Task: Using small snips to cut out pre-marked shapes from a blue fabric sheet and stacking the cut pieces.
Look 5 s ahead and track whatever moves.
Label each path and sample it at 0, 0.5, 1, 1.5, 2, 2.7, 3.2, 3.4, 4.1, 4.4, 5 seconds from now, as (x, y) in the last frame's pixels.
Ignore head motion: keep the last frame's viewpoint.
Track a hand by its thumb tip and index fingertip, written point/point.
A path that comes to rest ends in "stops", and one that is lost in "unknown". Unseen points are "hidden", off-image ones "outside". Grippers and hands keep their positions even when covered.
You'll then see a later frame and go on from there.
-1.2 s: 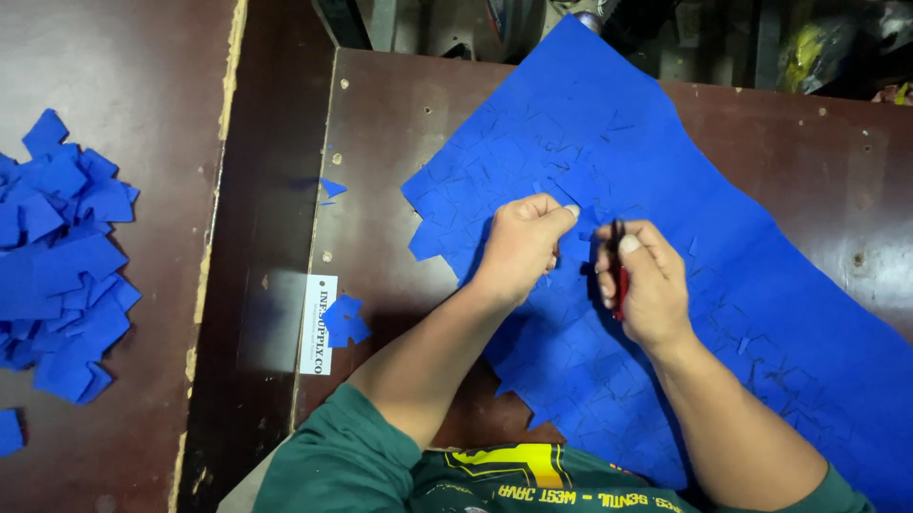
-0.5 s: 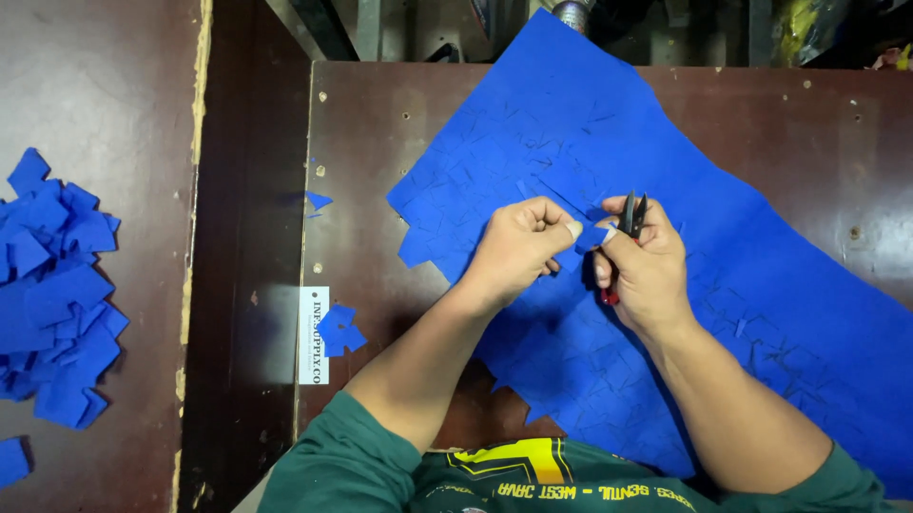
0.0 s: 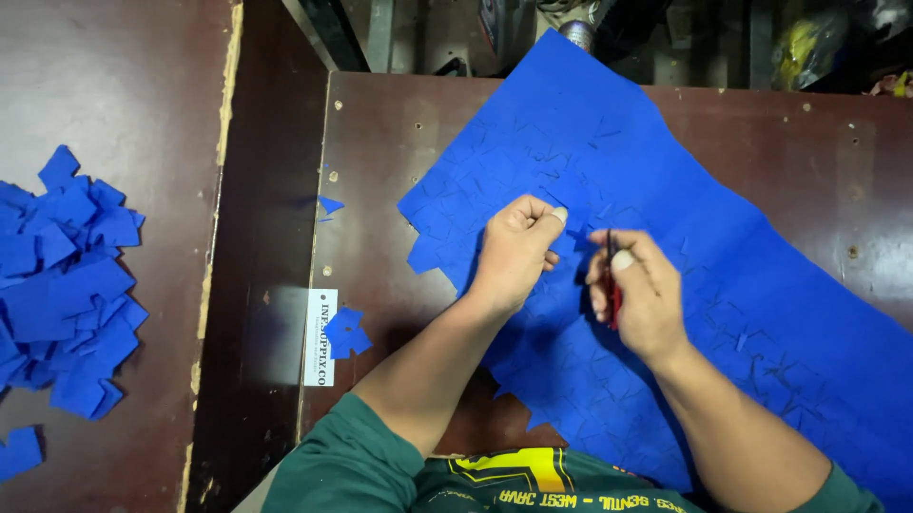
red-handled thread snips: (612, 278) (600, 275) (619, 267) (622, 263) (620, 270) (605, 273) (598, 273) (596, 282) (596, 277) (599, 281) (594, 270)
small blue fabric cutout: (571, 219) (574, 223) (588, 244) (588, 247) (579, 232) (572, 223) (576, 224) (564, 217) (576, 220) stops
left hand: (557, 217)/(562, 224) (566, 217)/(570, 226) (580, 233)/(581, 240) (579, 238)/(582, 243) (568, 223)/(569, 232) (558, 212)/(562, 221) (564, 216)/(568, 225) (546, 205)/(552, 214) (560, 215)/(561, 226) (551, 211)/(554, 222) (565, 215)/(566, 222)
right hand: (617, 255)/(593, 237) (603, 244)/(580, 251) (589, 256)/(600, 236) (590, 255)/(606, 224) (630, 232)/(603, 214) (612, 243)/(588, 237) (601, 249)/(581, 264) (595, 256)/(573, 260) (591, 254)/(578, 278) (597, 255)/(573, 261) (590, 252)/(577, 277)

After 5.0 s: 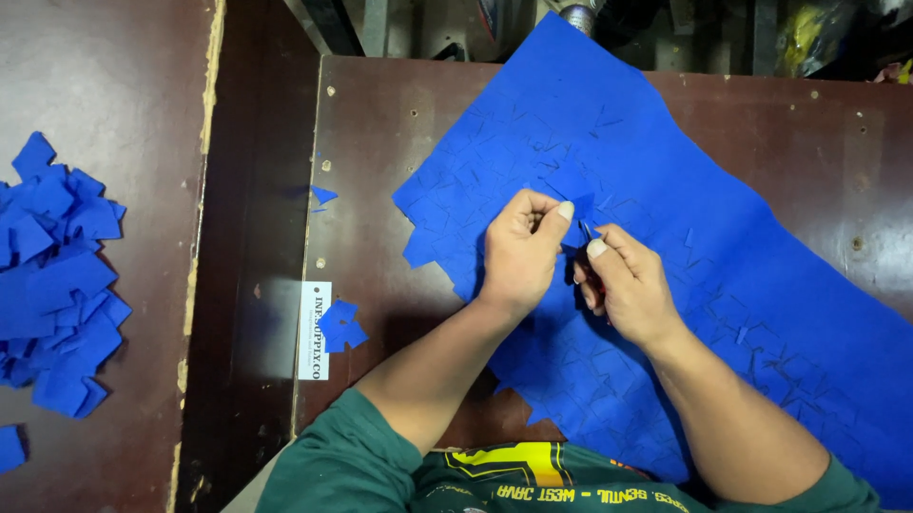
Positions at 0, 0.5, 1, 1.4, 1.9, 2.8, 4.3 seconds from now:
red-handled thread snips: (593, 262) (598, 270) (591, 268) (595, 261) (596, 259) (597, 257) (650, 244)
small blue fabric cutout: (576, 209) (574, 211) (572, 213) (578, 219) (580, 222) stops
left hand: (564, 206)/(565, 213) (561, 205)/(561, 211) (562, 206)/(565, 219) (574, 212)/(575, 224) (581, 216)/(581, 228) (580, 221)/(580, 232) (569, 224)/(579, 215)
right hand: (589, 243)/(576, 270) (598, 245)/(575, 250) (590, 244)/(568, 254) (595, 239)/(573, 250) (598, 238)/(581, 251) (601, 239)/(587, 254) (630, 221)/(650, 198)

